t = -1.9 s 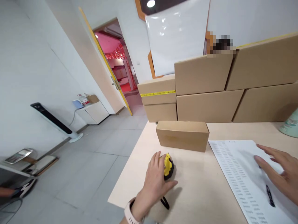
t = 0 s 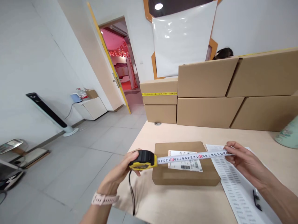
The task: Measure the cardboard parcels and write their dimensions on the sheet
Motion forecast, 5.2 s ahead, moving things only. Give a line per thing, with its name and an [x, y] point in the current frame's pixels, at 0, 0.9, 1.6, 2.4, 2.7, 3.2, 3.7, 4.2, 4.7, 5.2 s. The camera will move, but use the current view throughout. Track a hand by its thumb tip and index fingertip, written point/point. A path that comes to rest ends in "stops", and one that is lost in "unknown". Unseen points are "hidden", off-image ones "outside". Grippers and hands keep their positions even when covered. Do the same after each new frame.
yellow and black tape measure: [143, 161] [136, 158] [136, 158] [137, 165] [167, 223] [203, 203] [192, 207] [196, 212] stops
left hand: [141, 152]/[147, 156] [133, 148]/[139, 156] [133, 149]/[139, 156] [133, 160]/[138, 162] outside/[167, 197] outside/[205, 194] outside/[195, 188] [198, 223]/[195, 185] outside/[191, 178] outside/[196, 179]
right hand: [224, 146]/[228, 148] [206, 154]/[206, 152] [206, 154]/[206, 152] [210, 154]/[211, 153] [215, 137]/[216, 136] [178, 140]/[179, 143] [178, 142]/[179, 145] stops

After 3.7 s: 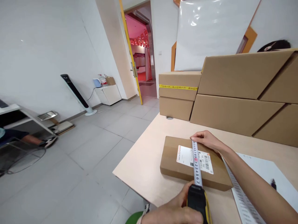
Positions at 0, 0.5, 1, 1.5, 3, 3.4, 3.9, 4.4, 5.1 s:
yellow and black tape measure: [198, 202] [201, 206] [203, 205] [203, 204] [154, 142] [175, 172] [179, 156] [181, 157] [182, 158]
small flat cardboard parcel with shipping label: [194, 162] [194, 162] [194, 162] [194, 162] [197, 145] [196, 132] stops
left hand: outside/[204, 186] [205, 218]/[202, 183] outside/[200, 176] outside/[206, 178] [150, 144]/[153, 123] [171, 168]/[182, 146] [177, 147]/[190, 154] [180, 148]/[191, 150] [180, 146]/[192, 150]
right hand: [191, 138]/[191, 141] [190, 139]/[191, 142] [191, 139]/[191, 142] [190, 139]/[191, 142] [220, 160]/[223, 139] [212, 133]/[216, 124] [215, 132]/[216, 123] [207, 114]/[198, 119] [205, 112]/[197, 119]

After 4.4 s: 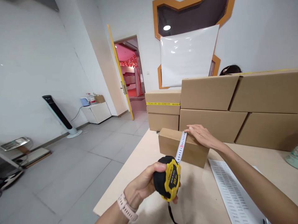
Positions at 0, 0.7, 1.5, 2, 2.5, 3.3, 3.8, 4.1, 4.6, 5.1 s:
yellow and black tape measure: [168, 178] [169, 179] [169, 179] [169, 180] [169, 222] [158, 177] [153, 174] stops
black and clear pen: [250, 190] [250, 190] [250, 190] [250, 190] [250, 190] [266, 209] [296, 211] [284, 207] outside [295, 213]
left hand: [166, 168]/[178, 168] [165, 165]/[178, 168] [165, 167]/[179, 169] [168, 172]/[181, 171] outside/[176, 191] [158, 186]/[160, 162] outside/[210, 192] outside outside outside
right hand: [190, 128]/[184, 133] [188, 126]/[184, 133] [188, 127]/[184, 134] [187, 128]/[185, 134] [203, 191]/[200, 187] [262, 198]/[259, 197] [278, 190]/[272, 201] [250, 189]/[249, 194] [249, 196]/[268, 215] [250, 199]/[269, 216]

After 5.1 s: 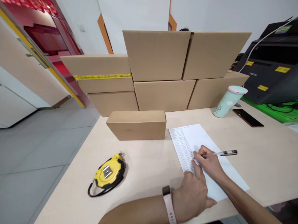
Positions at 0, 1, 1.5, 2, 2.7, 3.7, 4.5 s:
right hand: [195, 152]/[204, 158] [195, 151]/[204, 158] [196, 152]/[205, 158] [197, 151]/[205, 157] [197, 151]/[206, 157] [198, 151]/[206, 157] [203, 145]/[203, 144]

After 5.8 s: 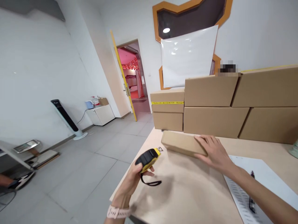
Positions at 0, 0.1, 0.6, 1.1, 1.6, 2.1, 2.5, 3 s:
yellow and black tape measure: [148, 159] [143, 156] [182, 177] [166, 149] [149, 150] [147, 151] [147, 153] [148, 154]
small flat cardboard parcel with shipping label: [184, 144] [185, 155] [190, 162] stops
left hand: [144, 162]/[153, 156] [137, 156]/[149, 155] [173, 176]/[184, 171] [162, 143]/[165, 152] [146, 143]/[147, 152] [143, 142]/[145, 152] [142, 144]/[145, 155] [142, 147]/[144, 155]
right hand: [196, 152]/[194, 138] [202, 165]/[194, 152] [206, 174]/[199, 163] [220, 149]/[222, 153] [216, 155]/[219, 161] [214, 156]/[214, 159] stops

